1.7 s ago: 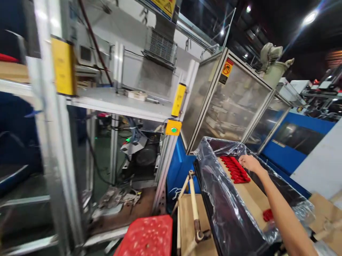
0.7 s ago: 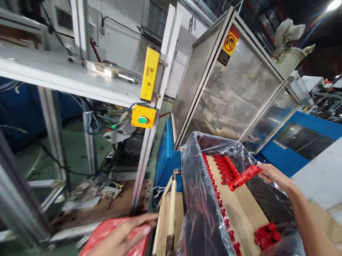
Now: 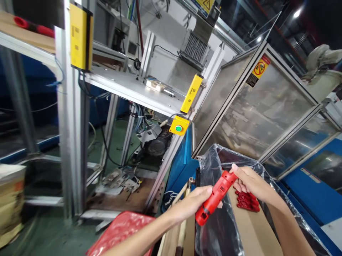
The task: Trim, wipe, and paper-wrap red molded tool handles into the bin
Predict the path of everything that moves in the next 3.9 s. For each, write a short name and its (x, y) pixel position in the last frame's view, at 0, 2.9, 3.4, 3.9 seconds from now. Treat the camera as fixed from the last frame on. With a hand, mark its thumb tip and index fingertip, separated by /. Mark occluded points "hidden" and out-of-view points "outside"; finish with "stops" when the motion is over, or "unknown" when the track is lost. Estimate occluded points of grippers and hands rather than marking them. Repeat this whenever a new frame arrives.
red plastic handle shell: hidden (267, 209) (252, 200) (276, 222)
right hand: (231, 165)/(237, 190) (272, 214)/(270, 212) (239, 195)/(240, 192) (304, 219)/(294, 211)

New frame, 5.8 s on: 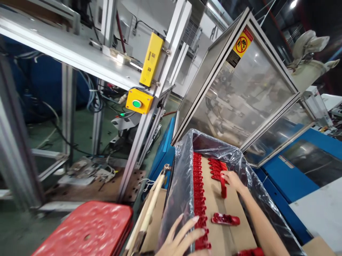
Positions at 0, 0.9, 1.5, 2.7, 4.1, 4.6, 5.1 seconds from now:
red plastic handle shell: (223, 182) (235, 220) (180, 236) (94, 42) (89, 48) stops
left hand: outside/(208, 253) outside (173, 199)/(203, 204) unknown
right hand: (219, 177)/(220, 177) (254, 195)/(243, 188) (203, 170)/(193, 163) (99, 48)/(111, 56) (17, 16)/(44, 33) unknown

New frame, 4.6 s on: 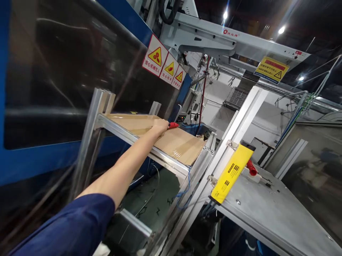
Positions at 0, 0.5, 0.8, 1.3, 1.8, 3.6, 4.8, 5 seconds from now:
red handle with black grip: (171, 126) (141, 217) hidden hidden hidden hidden hidden hidden
left hand: (174, 126)/(171, 125) outside/(119, 246) unknown

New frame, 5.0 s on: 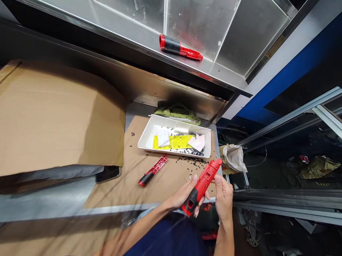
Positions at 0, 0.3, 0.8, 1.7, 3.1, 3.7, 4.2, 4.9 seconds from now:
red handle with black grip: (202, 187) (204, 187) (199, 186) (167, 169) (199, 178) (197, 173) stops
white wiping cloth: (197, 143) (197, 143) (197, 143) (194, 139) (214, 160) (217, 166) (217, 167) (197, 178)
left hand: (199, 175)/(212, 198) (199, 180)/(208, 199) (197, 174)/(205, 189) (167, 163)/(171, 164) (197, 169)/(202, 186) (195, 167)/(200, 179) (196, 164)/(201, 184) (195, 163)/(199, 183)
right hand: (217, 176)/(205, 181) (218, 178)/(208, 185) (213, 174)/(206, 176) (195, 143)/(195, 137) (211, 175)/(206, 163) (215, 167)/(214, 165) (213, 168)/(213, 164) (208, 171)/(199, 167)

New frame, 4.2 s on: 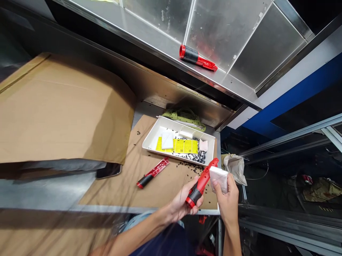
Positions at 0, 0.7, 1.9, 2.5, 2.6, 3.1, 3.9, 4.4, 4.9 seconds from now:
red handle with black grip: (202, 183) (201, 183) (200, 185) (203, 179) (204, 180) (201, 180) (194, 187) (194, 190) hidden
white wiping cloth: (219, 178) (199, 189) (219, 167) (206, 181) (218, 172) (219, 169) (208, 180) (200, 186) (201, 187)
left hand: (199, 174)/(202, 196) (199, 172)/(201, 194) (193, 170)/(205, 183) (197, 191)/(200, 181) (196, 191)/(199, 181) (195, 193)/(197, 188) (188, 199)/(191, 194) (190, 202)/(191, 199) unknown
right hand: (216, 180)/(217, 176) (211, 182)/(202, 177) (218, 174)/(212, 172) (218, 179)/(210, 177) (219, 180)/(211, 178) (221, 175)/(217, 176) (216, 178)/(207, 177) (210, 180)/(202, 182) (209, 181)/(202, 183)

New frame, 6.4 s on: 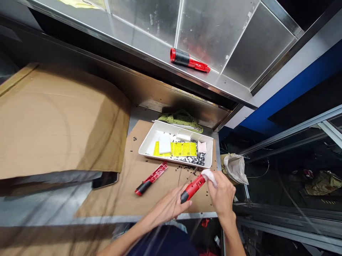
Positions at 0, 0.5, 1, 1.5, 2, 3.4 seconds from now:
red handle with black grip: hidden (194, 189) (192, 189) (189, 189) (167, 187) (160, 185)
red handle with black grip: (151, 179) (151, 179) (151, 179) (151, 179) (151, 179) (192, 188)
white wiping cloth: (208, 176) (208, 176) (203, 183) (218, 169) (208, 179) (209, 173)
right hand: (211, 177)/(205, 175) (210, 181)/(205, 178) (209, 181)/(202, 178) (215, 173)/(213, 173) (208, 176)/(208, 179) (207, 181)/(201, 177)

